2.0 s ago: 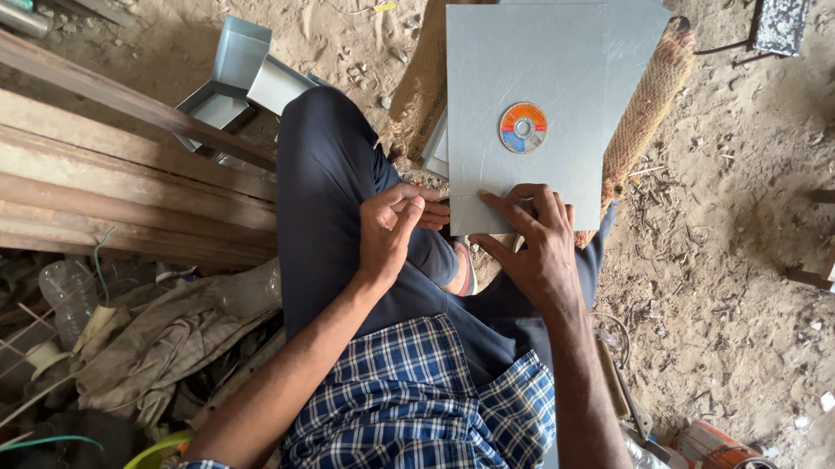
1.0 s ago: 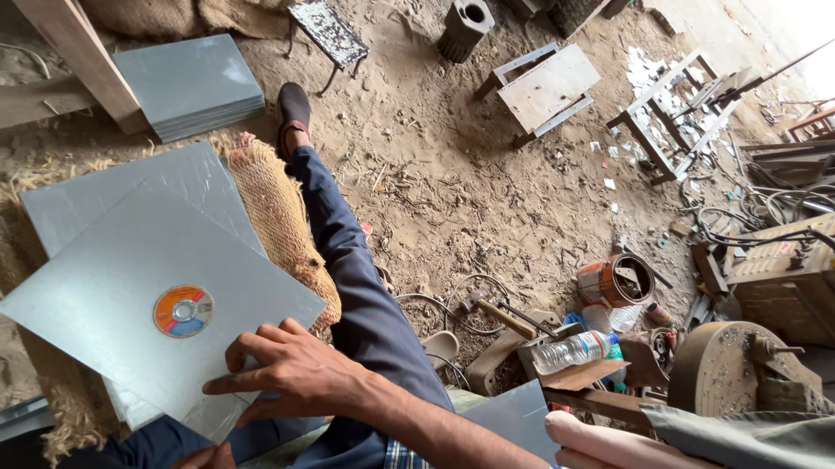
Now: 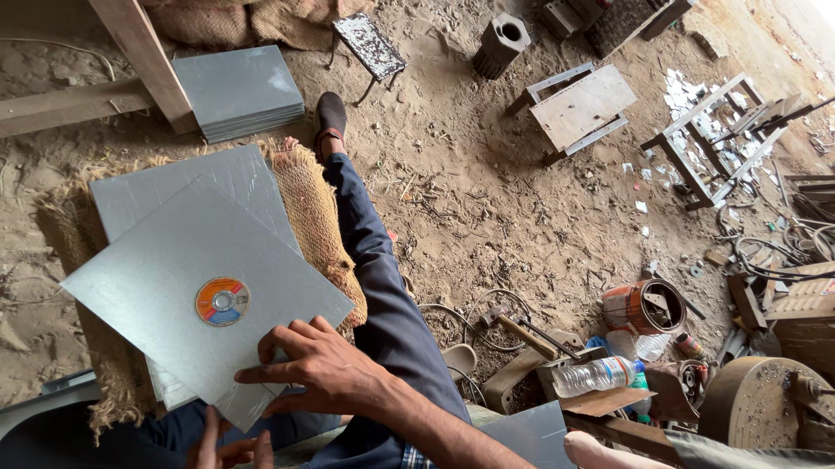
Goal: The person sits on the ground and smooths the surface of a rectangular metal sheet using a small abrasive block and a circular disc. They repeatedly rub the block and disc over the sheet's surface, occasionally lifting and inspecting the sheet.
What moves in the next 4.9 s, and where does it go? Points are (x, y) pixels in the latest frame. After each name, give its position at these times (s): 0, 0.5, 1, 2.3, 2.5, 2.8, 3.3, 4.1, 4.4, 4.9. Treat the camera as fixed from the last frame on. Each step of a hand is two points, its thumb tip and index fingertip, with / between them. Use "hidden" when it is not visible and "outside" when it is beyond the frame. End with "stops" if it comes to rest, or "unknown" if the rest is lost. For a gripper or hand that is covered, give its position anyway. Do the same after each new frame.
large rectangular metal sheet: (209, 300) (173, 321) (221, 309) (220, 305) (224, 307) (233, 300) (227, 298) stops
orange and blue abrasive disc: (222, 301) (222, 301) (222, 301) (222, 301) (222, 301) (222, 301) (264, 352) (273, 389) (241, 365) (246, 368)
small square metal piece: (244, 405) (212, 423) (241, 410) (245, 403) (241, 408) (252, 401) (250, 395) (257, 386) (249, 395) (252, 394)
left hand: (257, 439)/(208, 411) (243, 452)/(201, 434) (247, 437)/(213, 420) (225, 414)/(246, 417) (248, 398)/(259, 414) (252, 392)/(267, 416) (250, 388)/(266, 411) (254, 385)/(271, 400) (248, 390)/(264, 393) (252, 390)/(266, 392)
right hand: (272, 420)/(240, 384) (262, 422)/(229, 392) (269, 427)/(239, 384) (268, 429)/(238, 384) (264, 437)/(232, 389) (242, 373)/(238, 338) (254, 363)/(258, 332) (253, 391)/(274, 392) (229, 371)/(257, 379) (230, 376)/(256, 376)

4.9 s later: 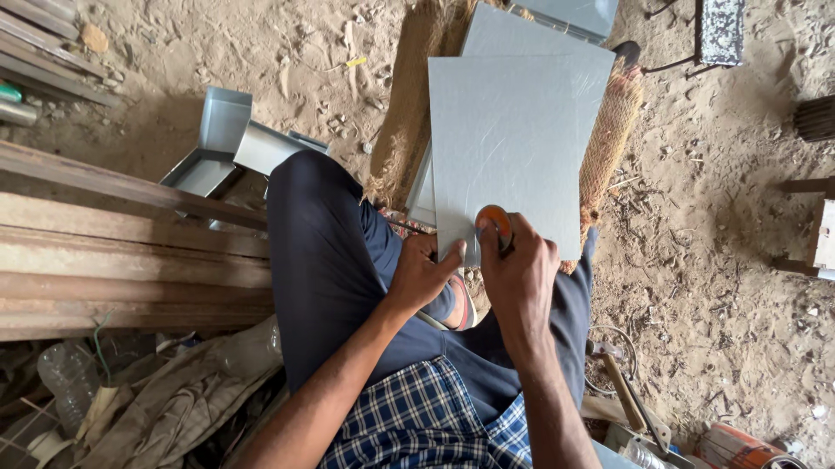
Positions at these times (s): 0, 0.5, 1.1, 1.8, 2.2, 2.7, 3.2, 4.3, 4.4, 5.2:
large rectangular metal sheet: (505, 159) (508, 160) (505, 156) (506, 155) (510, 155) (510, 159) (523, 216) (511, 210) (512, 210) (518, 207)
orange and blue abrasive disc: (493, 227) (494, 231) (492, 227) (490, 236) (490, 263) (547, 224) (500, 282) (449, 238) (444, 229) (463, 208)
small square metal piece: (457, 248) (457, 250) (457, 250) (457, 248) (460, 244) (459, 245) (431, 234) (426, 237) (425, 237) (422, 231)
left hand: (462, 244)/(464, 254) (463, 246)/(459, 264) (462, 246)/(462, 263) (463, 246)/(463, 262) (465, 246)/(458, 265) (465, 244)/(456, 268) (439, 233)/(441, 239) (439, 239)/(444, 247) (439, 239)/(444, 248) (398, 253)/(396, 228)
right hand: (486, 223)/(493, 239) (487, 226)/(495, 253) (485, 226)/(491, 250) (485, 235)/(491, 258) (484, 258)/(492, 267) (541, 221)/(546, 213) (502, 280)/(511, 286) (454, 240)/(458, 236) (449, 233)/(453, 230) (458, 241)/(454, 225)

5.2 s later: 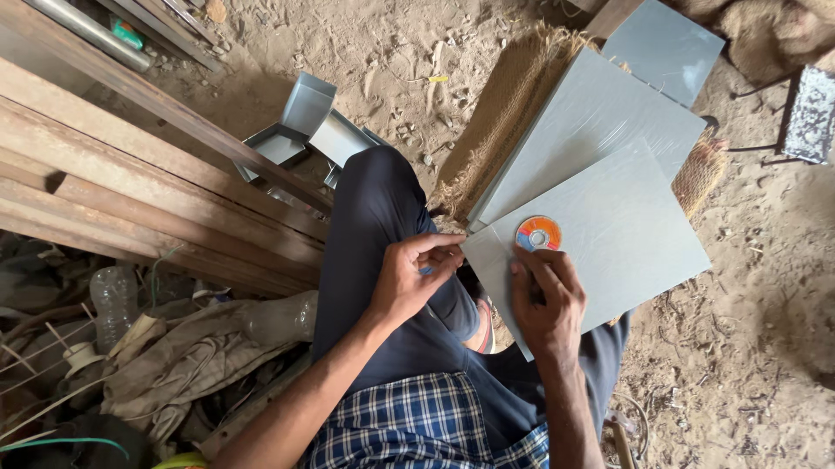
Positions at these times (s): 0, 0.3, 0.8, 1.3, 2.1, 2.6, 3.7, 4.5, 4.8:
large rectangular metal sheet: (587, 248) (583, 250) (582, 249) (582, 246) (579, 242) (587, 247) (580, 249) (569, 250) (572, 251)
left hand: (456, 263)/(461, 238) (458, 260)/(461, 237) (459, 256)/(462, 235) (459, 254)/(462, 233) (451, 252)/(465, 226) (452, 260)/(471, 226) (462, 246)/(478, 237) (483, 257)/(486, 269) (488, 259)/(488, 273)
right hand: (517, 266)/(517, 249) (506, 268)/(511, 244) (502, 268)/(502, 243) (504, 265)/(503, 242) (507, 259)/(502, 236) (519, 262)/(525, 231) (539, 255)/(542, 226) (522, 259)/(540, 224) (520, 261)/(548, 229)

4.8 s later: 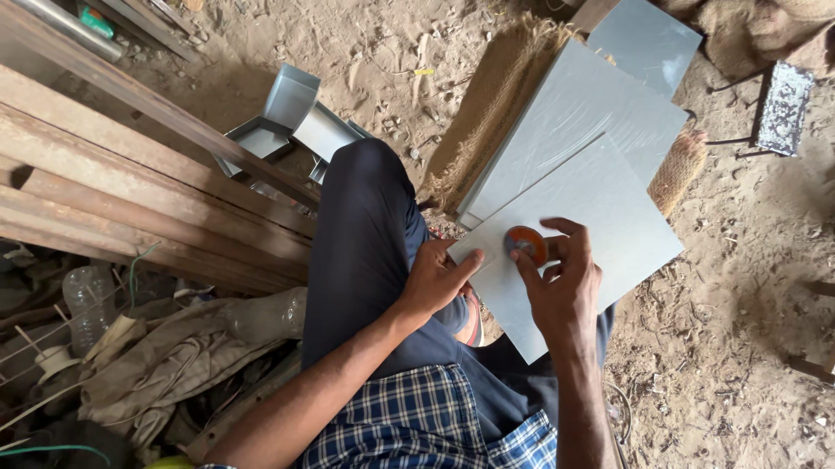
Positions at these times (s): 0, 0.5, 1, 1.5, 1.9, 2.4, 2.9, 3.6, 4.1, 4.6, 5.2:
orange and blue abrasive disc: (524, 246) (496, 229) (492, 231) (498, 243) (495, 242) (502, 251) (504, 252) (501, 246) (495, 242) (487, 231) (495, 224)
right hand: (513, 256)/(542, 223) (488, 238)/(495, 225) (484, 237)/(487, 223) (493, 248)/(496, 235) (489, 248)/(494, 240) (490, 249)/(497, 245) (494, 254)/(500, 243) (487, 246)/(492, 233) (486, 243)/(489, 232) (480, 235)/(485, 222) (493, 232)/(496, 210)

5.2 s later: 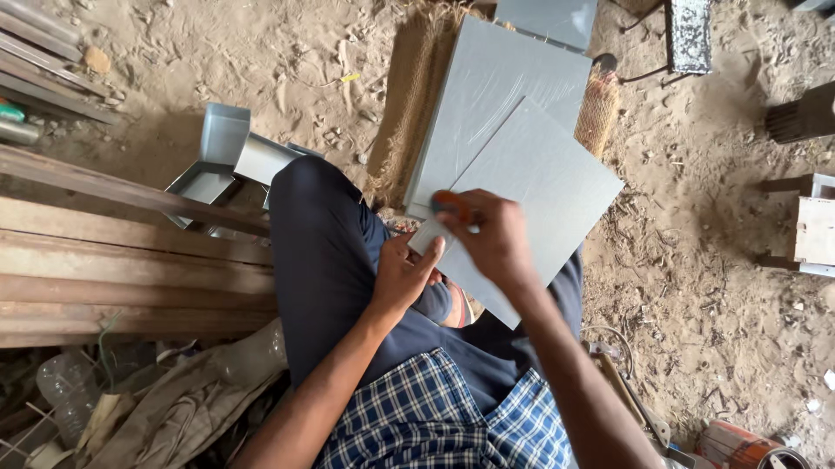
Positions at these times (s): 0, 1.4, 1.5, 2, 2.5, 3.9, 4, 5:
large rectangular metal sheet: (522, 206) (552, 163) stops
orange and blue abrasive disc: (451, 210) (604, 189) (607, 234) (685, 333) (729, 416) hidden hidden outside
small square metal piece: (429, 240) (423, 281) (422, 285) (405, 383) outside outside outside outside
right hand: (452, 218)/(450, 197) (596, 213)/(595, 188) (603, 260)/(608, 230) (676, 340)/(670, 332) (726, 421)/(721, 408) outside outside outside

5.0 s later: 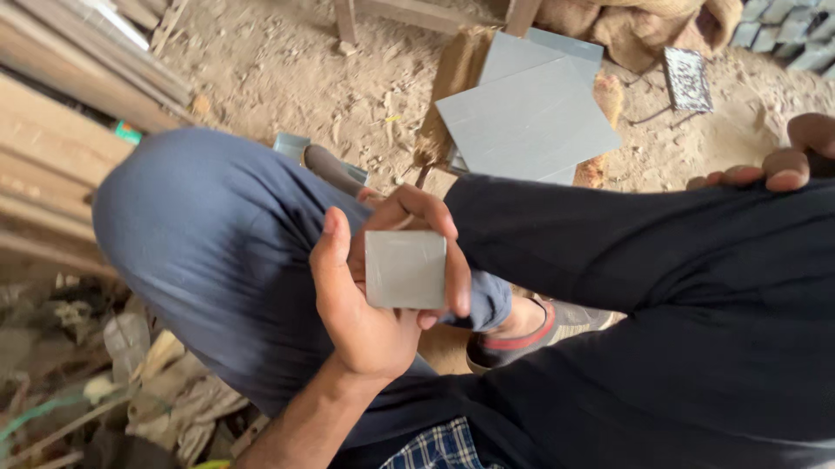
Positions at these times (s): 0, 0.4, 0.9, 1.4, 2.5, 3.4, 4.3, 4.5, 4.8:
large rectangular metal sheet: (526, 126) (526, 126) (526, 126) (526, 126) (516, 112) (500, 116) stops
orange and blue abrasive disc: (819, 159) (817, 180) (749, 151) hidden (576, 138) (534, 147) (490, 182) stops
small square metal piece: (406, 270) (392, 193) (387, 153) (445, 157) (469, 131) (443, 163) (461, 165) stops
left hand: (318, 206)/(442, 236) (331, 128)/(427, 168) (350, 119)/(406, 136) (453, 147)/(458, 154) (469, 130)/(465, 132) (447, 160)/(433, 158) (421, 154)/(438, 167) (419, 153)/(435, 164) (409, 158)/(416, 162)
right hand: (821, 191)/(793, 199) (815, 238)/(790, 243) (761, 168)/(735, 172) outside/(798, 145) (581, 134)/(587, 129) (513, 148)/(542, 135) (462, 189)/(490, 155) (461, 196)/(490, 157) (463, 189)/(488, 155)

